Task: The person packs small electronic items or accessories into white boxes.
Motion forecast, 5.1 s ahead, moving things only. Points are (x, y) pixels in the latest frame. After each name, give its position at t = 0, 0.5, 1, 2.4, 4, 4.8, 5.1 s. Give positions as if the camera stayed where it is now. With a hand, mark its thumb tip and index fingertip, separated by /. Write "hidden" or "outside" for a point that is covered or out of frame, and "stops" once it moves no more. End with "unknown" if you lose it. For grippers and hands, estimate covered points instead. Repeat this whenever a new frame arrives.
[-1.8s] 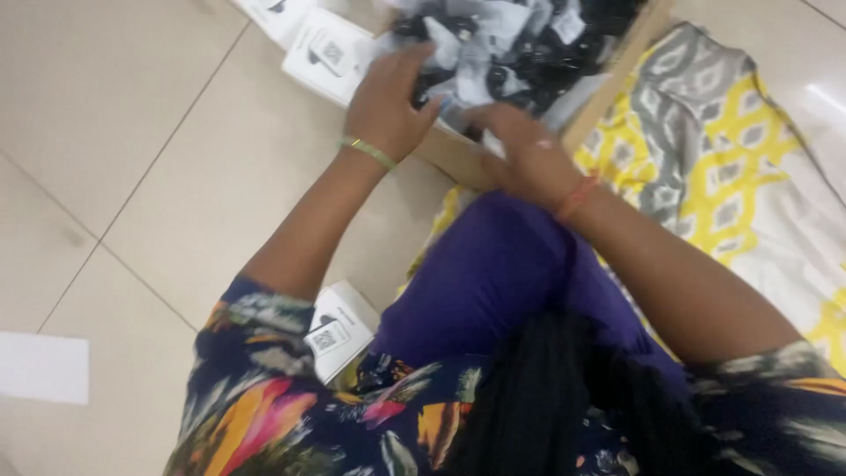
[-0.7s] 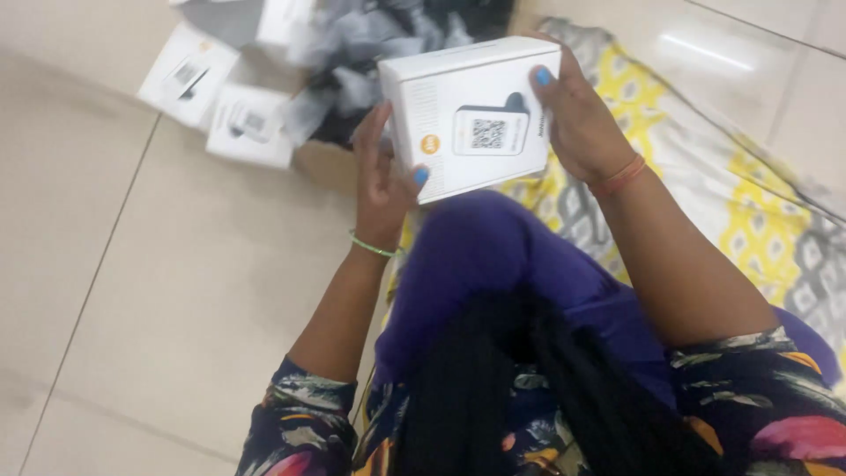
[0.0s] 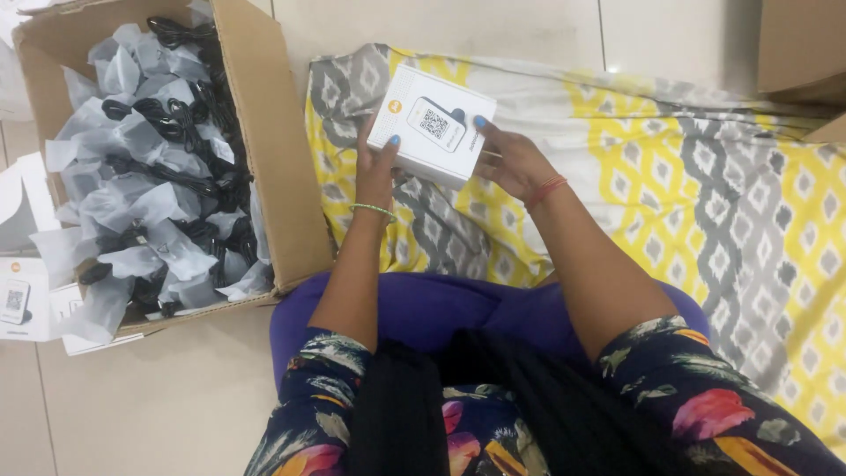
white product box with QR code: (431, 126) (427, 135) (440, 126) (456, 147) (435, 133) stops
coiled black cable: hidden hidden hidden hidden (156, 208) (90, 207) (313, 101)
charger in translucent bag: hidden hidden hidden hidden hidden (185, 183) (355, 98)
left hand: (395, 142)/(378, 115) (446, 197)/(422, 132) (444, 182)/(424, 126) (433, 142)/(419, 111) (168, 219)/(112, 199) (132, 206)/(92, 193) (337, 123)/(322, 100)
right hand: (481, 121)/(470, 132) (461, 139)/(466, 158) (483, 136)/(459, 138) (478, 177)/(446, 171) (157, 191)/(162, 182) (214, 180)/(179, 136) (376, 113)/(360, 73)

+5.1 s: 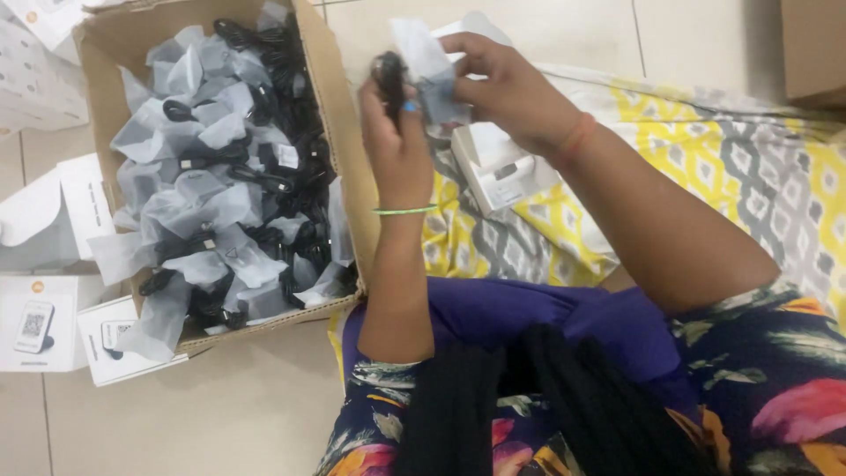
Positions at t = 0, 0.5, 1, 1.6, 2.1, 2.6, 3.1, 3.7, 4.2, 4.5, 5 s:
white product box with QR code: (500, 156) (500, 156) (500, 156) (500, 156) (484, 124) (485, 132) (486, 132) (490, 135) (495, 133) (491, 135) (498, 129)
coiled black cable: (389, 82) (458, 130) (500, 133) (475, 135) (477, 141) (475, 148) (470, 139) hidden hidden hidden hidden
charger in translucent bag: (431, 79) (555, 95) (521, 102) (507, 109) (498, 126) (489, 139) hidden hidden hidden hidden hidden
left hand: (410, 105)/(395, 82) (474, 141)/(467, 128) (485, 149)/(497, 129) (488, 148)/(482, 127) (463, 128)/(405, 102) (470, 150)/(446, 92) (465, 157)/(458, 100) (465, 157)/(456, 98) (486, 175)/(450, 88) (479, 167)/(454, 88) (481, 153)/(475, 91)
right hand: (452, 94)/(437, 55) (564, 115)/(562, 82) (530, 120)/(530, 96) (526, 131)/(520, 105) (510, 145)/(503, 114) (494, 154)/(488, 133) (499, 149)/(490, 137) (496, 146)/(491, 148) (510, 144)/(488, 88) (495, 125)/(474, 109) (521, 110)/(519, 88)

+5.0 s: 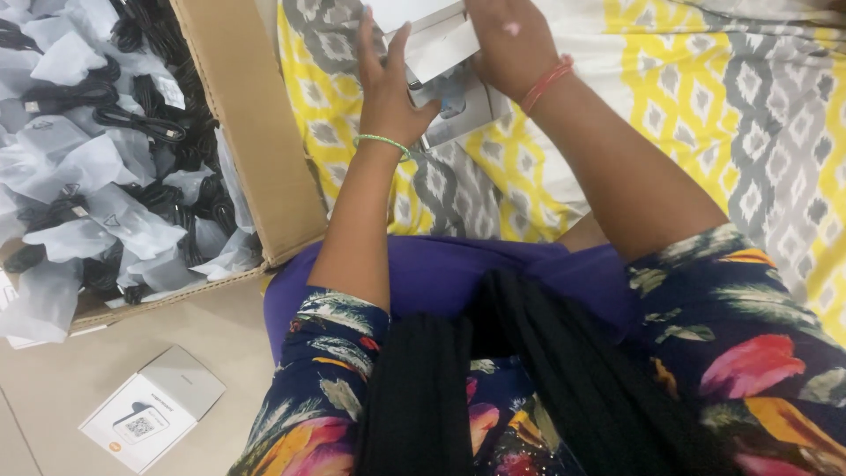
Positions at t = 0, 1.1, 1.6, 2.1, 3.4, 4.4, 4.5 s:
left hand: (434, 103)/(412, 24) (394, 71)/(408, 37) (408, 70)/(421, 34) (406, 74)/(426, 38) (397, 47)/(315, 15) (409, 80)/(380, 22) (421, 76)/(389, 23)
right hand: (475, 45)/(468, 14) (473, 93)/(447, 78) (473, 80)/(457, 73) (457, 80)/(452, 80) (475, 111)/(461, 67) (485, 107)/(471, 73) (484, 102)/(465, 77)

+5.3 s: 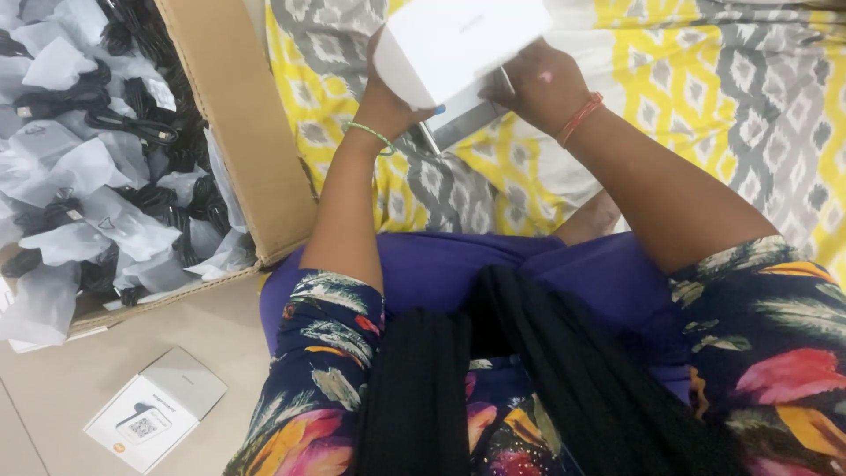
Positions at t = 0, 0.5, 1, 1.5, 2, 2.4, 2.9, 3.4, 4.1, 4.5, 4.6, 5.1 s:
white product box with QR code: (460, 73) (474, 94) (450, 133) (456, 69) outside outside hidden hidden hidden hidden hidden hidden
white product box with QR code: (153, 411) (153, 411) (153, 411) (153, 411) (153, 411) (153, 411) (153, 411) (224, 414) (245, 238) (494, 26) (490, 21) (495, 10)
left hand: (438, 109)/(388, 32) (443, 134)/(420, 50) (427, 127)/(372, 86) (425, 61)/(395, 29) outside outside (326, 108)/(304, 75) (264, 387)/(255, 393) (374, 201)/(303, 163) (507, 99)/(474, 79) (498, 95)/(458, 84) (451, 74)/(435, 72)
right hand: (487, 93)/(501, 70) (541, 100)/(533, 88) (456, 116)/(497, 59) (492, 26)/outside outside outside (394, 162)/(382, 124) (277, 379)/(268, 318) (388, 126)/(370, 32) (522, 40)/outside (514, 42)/outside (519, 32)/(528, 4)

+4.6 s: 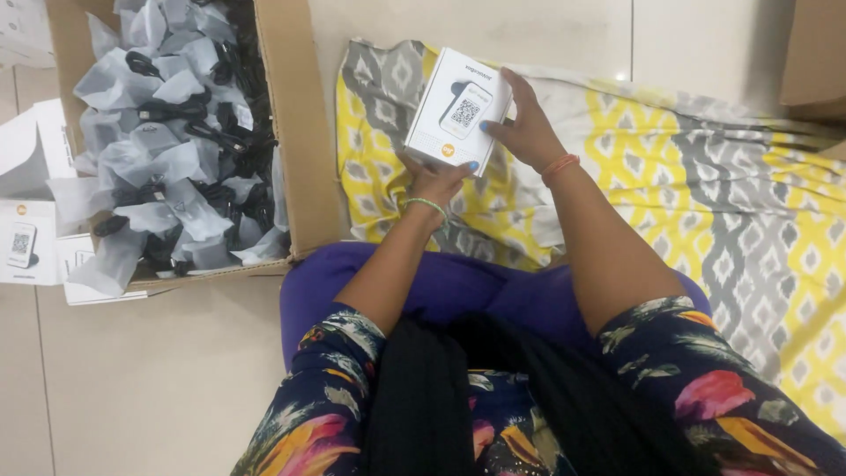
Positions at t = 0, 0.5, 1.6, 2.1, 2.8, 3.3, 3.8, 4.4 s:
white product box with QR code: (459, 112) (464, 109) (461, 145) (454, 121) (438, 125) (432, 111) (427, 121) (445, 124)
left hand: (470, 167)/(439, 153) (433, 145)/(420, 141) (441, 133)/(398, 86) (436, 165)/(454, 114) (461, 176)/(452, 119) (424, 127)/(405, 101) (406, 104)/(401, 99) (425, 136)/(407, 80)
right hand: (485, 128)/(503, 70) (489, 121)/(499, 101) (505, 95)/(492, 112) (502, 101)/(497, 137) (506, 107)/(489, 127) (487, 174)/(442, 131) (470, 164)/(459, 152) (471, 148)/(448, 116)

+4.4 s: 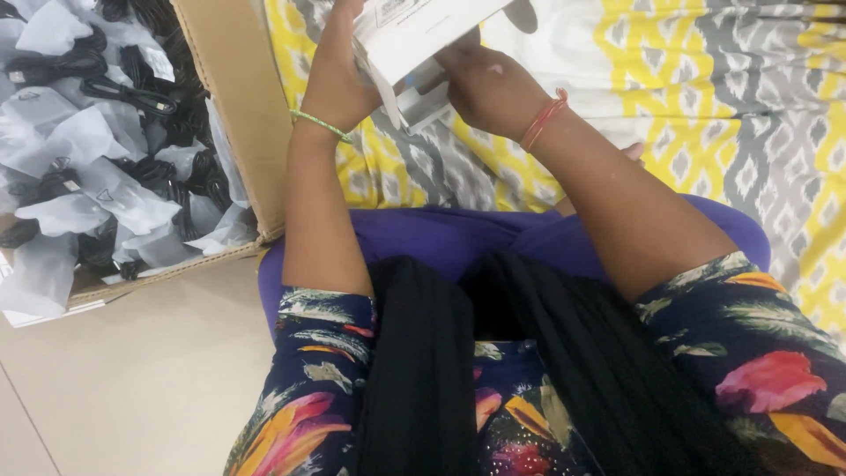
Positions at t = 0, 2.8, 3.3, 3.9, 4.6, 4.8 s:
white product box with QR code: (426, 56) (423, 83) (423, 83) (425, 32) stops
coiled black cable: hidden (33, 159) (411, 87) hidden hidden hidden
charger in translucent bag: hidden hidden (478, 98) (444, 73) stops
left hand: (402, 74)/outside (101, 170)/(60, 135) (411, 114)/(410, 76) (417, 70)/(427, 41) (423, 67)/(437, 34) (423, 70)/(439, 28)
right hand: (460, 82)/(429, 42) (241, 91)/(191, 43) (480, 111)/(457, 88) (481, 97)/(447, 91) stops

